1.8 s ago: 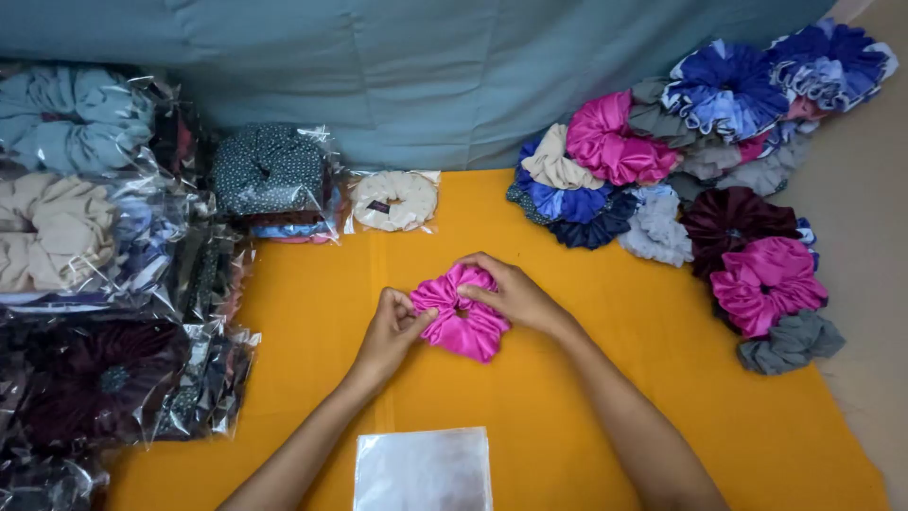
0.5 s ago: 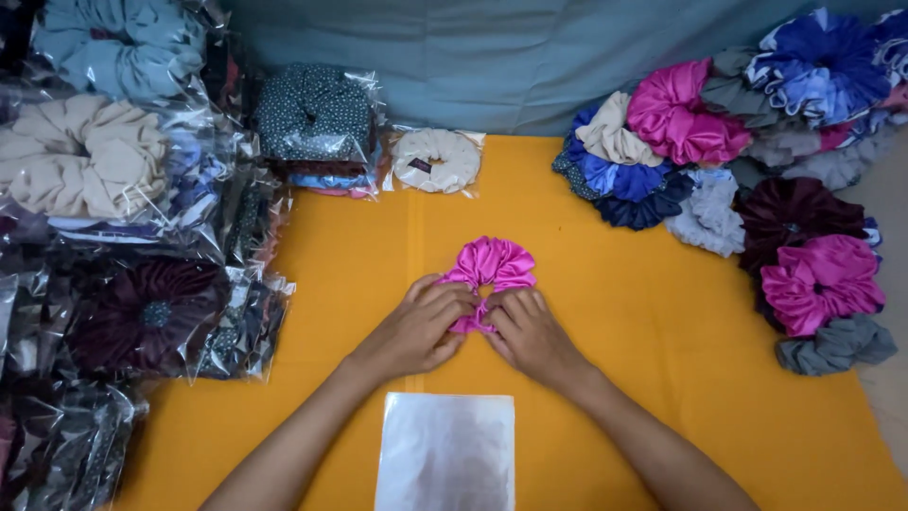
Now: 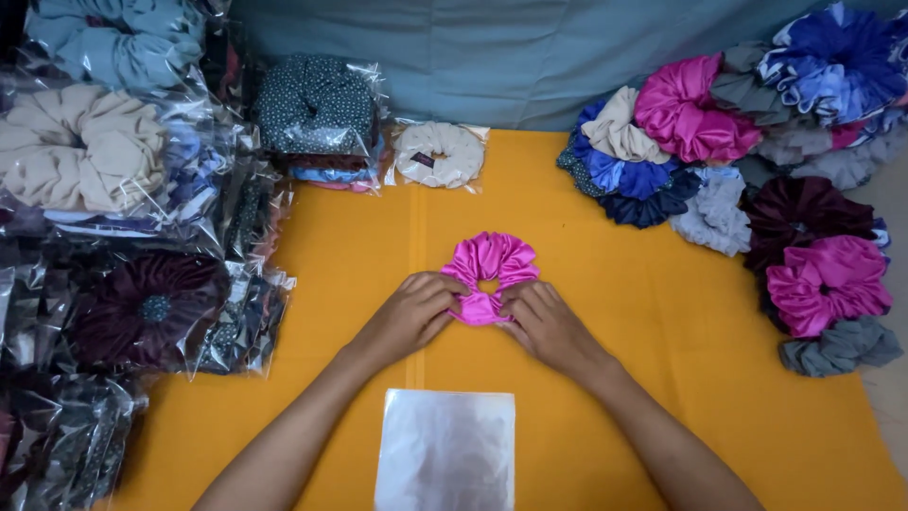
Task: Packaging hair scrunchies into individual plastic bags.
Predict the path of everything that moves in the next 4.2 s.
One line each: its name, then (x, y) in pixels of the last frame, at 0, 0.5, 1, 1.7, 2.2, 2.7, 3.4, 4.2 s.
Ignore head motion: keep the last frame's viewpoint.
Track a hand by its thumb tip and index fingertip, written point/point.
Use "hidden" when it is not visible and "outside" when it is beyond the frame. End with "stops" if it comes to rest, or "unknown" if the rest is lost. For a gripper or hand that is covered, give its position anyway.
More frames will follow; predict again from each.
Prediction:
left hand: (455, 315)/(455, 313) (452, 309)/(455, 307) (471, 332)/(465, 303) (472, 318)/(477, 317) (463, 321)/(473, 305) (453, 308)/(449, 304) (471, 325)/(470, 298) (455, 306)/(479, 303)
right hand: (496, 322)/(510, 315) (501, 318)/(494, 310) (490, 322)/(503, 319) (500, 317)/(505, 316) (496, 320)/(492, 308) (505, 316)/(499, 310) (511, 323)/(501, 295) (520, 309)/(521, 309)

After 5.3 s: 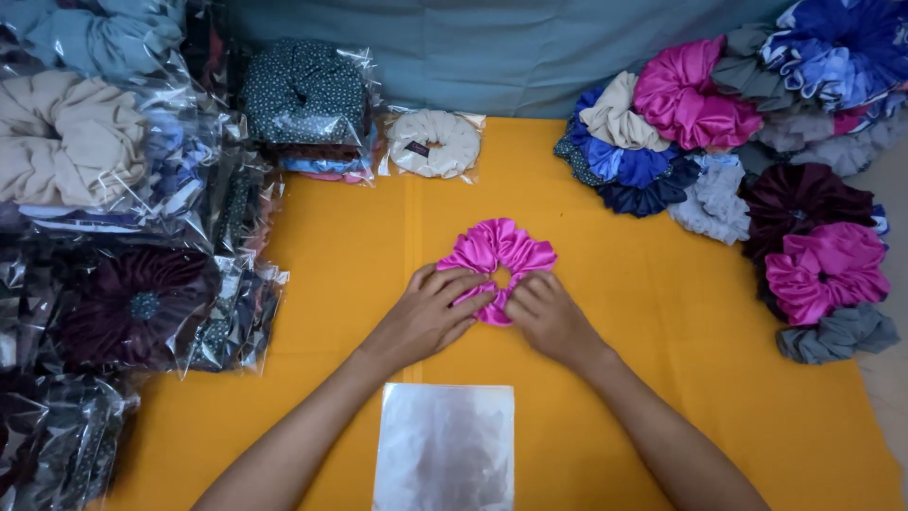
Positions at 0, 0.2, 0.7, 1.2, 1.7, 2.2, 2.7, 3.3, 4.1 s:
left hand: (474, 317)/(489, 296) (473, 313)/(482, 298) (464, 305)/(472, 305) (476, 311)/(475, 301) (471, 310)/(466, 308) (475, 314)/(471, 308) (479, 317)/(476, 309) stops
right hand: (510, 310)/(507, 308) (512, 316)/(511, 307) (530, 309)/(526, 297) (512, 304)/(515, 296) (523, 307)/(525, 308) (489, 312)/(494, 302) (515, 310)/(509, 299) (513, 319)/(520, 309) (516, 301)/(513, 306)

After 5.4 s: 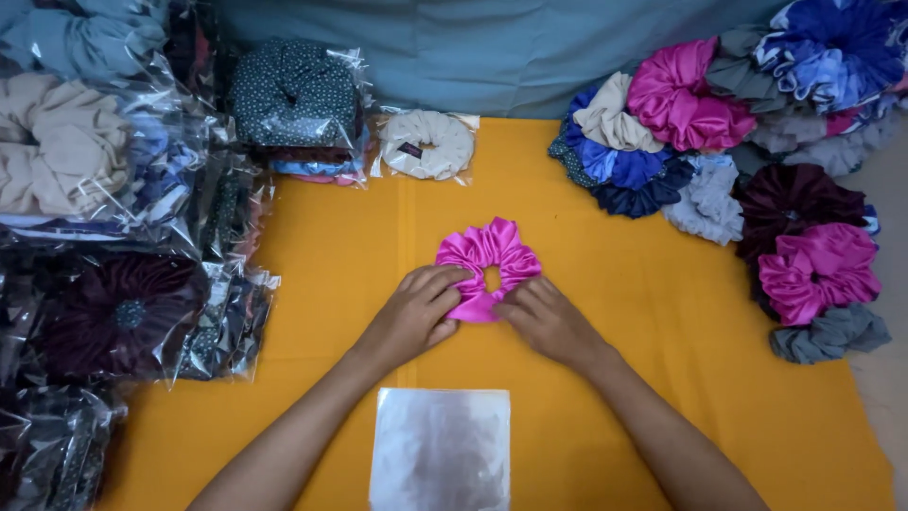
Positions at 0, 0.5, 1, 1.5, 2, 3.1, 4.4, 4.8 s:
left hand: (459, 316)/(454, 306) (461, 318)/(458, 312) (464, 319)/(476, 303) (466, 314)/(463, 310) (468, 319)/(466, 306) (472, 316)/(456, 311) (462, 305)/(469, 298) (458, 307)/(462, 310)
right hand: (504, 314)/(502, 313) (497, 326)/(500, 325) (488, 342)/(496, 321) (503, 312)/(503, 311) (490, 328)/(501, 328) (487, 321)/(498, 320) (477, 325)/(479, 306) (488, 321)/(492, 320)

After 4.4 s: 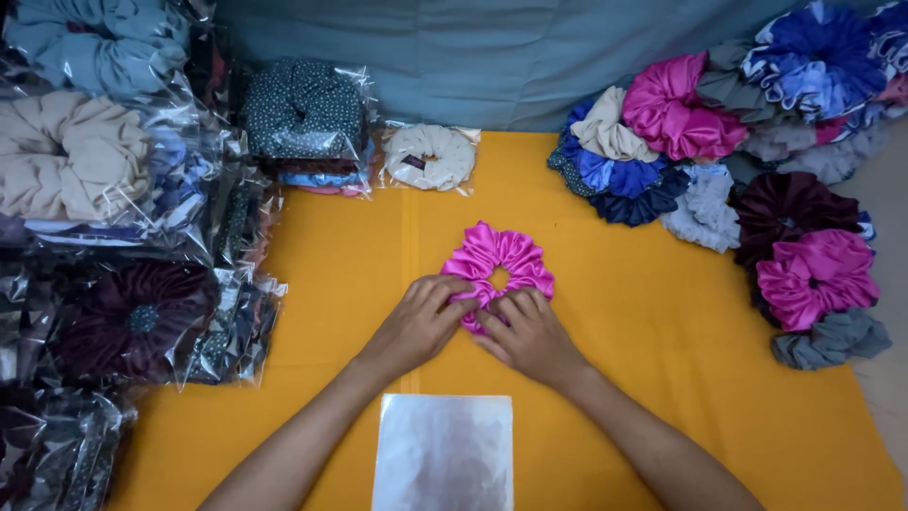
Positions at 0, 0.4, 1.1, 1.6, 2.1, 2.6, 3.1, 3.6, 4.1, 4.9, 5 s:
right hand: (477, 332)/(480, 314) (488, 329)/(492, 328) (489, 327)/(487, 321) (488, 331)/(487, 321) (487, 326)/(484, 318) (485, 324)/(494, 314) (495, 324)/(490, 321) (476, 337)/(489, 323) (495, 325)/(496, 320) (499, 316)/(496, 311) (503, 317)/(501, 309)

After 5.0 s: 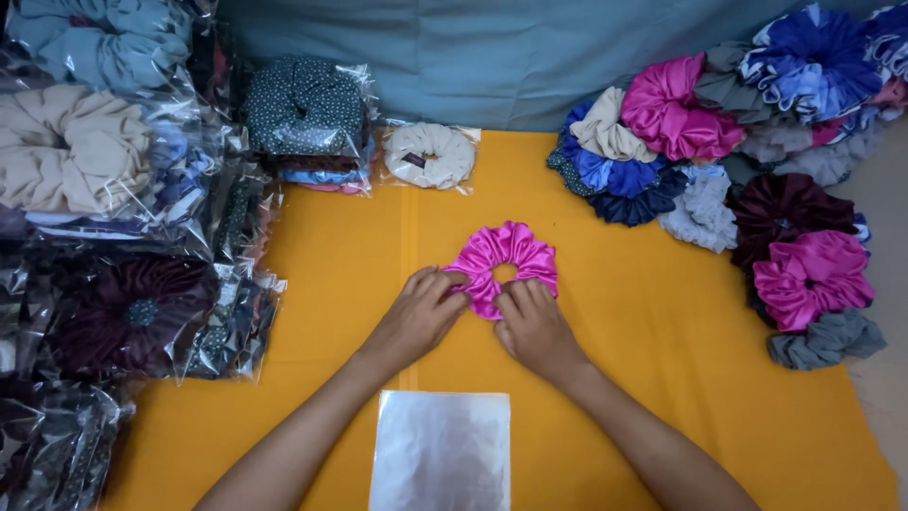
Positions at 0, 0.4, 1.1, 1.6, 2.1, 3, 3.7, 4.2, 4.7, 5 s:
left hand: (463, 308)/(462, 302) (462, 308)/(469, 303) (453, 300)/(471, 292) (450, 300)/(456, 302) (464, 315)/(457, 303) (467, 320)/(467, 312) (474, 330)/(471, 318) (473, 335)/(466, 325) (454, 307)/(462, 303) (454, 303)/(465, 295)
right hand: (502, 314)/(499, 306) (489, 323)/(498, 323) (491, 319)/(486, 309) (504, 314)/(488, 306) (488, 315)/(497, 312) (491, 325)/(496, 321) (495, 328)/(501, 323) (483, 332)/(485, 312) (489, 333)/(485, 316) (493, 326)/(493, 320)

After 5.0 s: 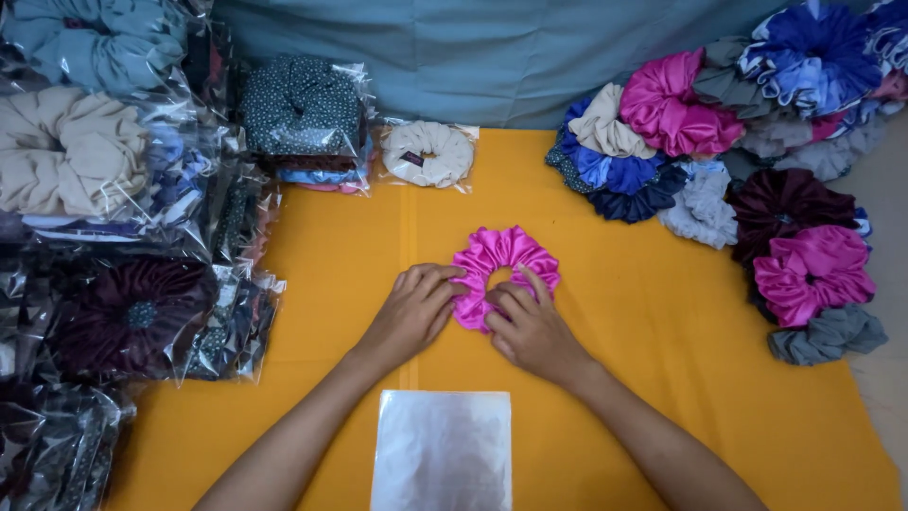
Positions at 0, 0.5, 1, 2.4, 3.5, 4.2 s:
pink satin scrunchie: (504, 278) (502, 276) (500, 280) (499, 282) (607, 350) (510, 356)
clear plastic bag: hidden hidden (439, 452) (448, 389) (481, 280) (479, 272)
left hand: (453, 303)/(463, 294) (445, 303)/(445, 301) (437, 391)/(432, 381) (406, 333)/(421, 320) (470, 273)/(471, 268) (474, 314)/(474, 308)
right hand: (492, 326)/(492, 319) (504, 318)/(487, 309) (482, 416)/(474, 395) (493, 284)/(453, 288) (621, 342)/(617, 312) (515, 342)/(498, 321)

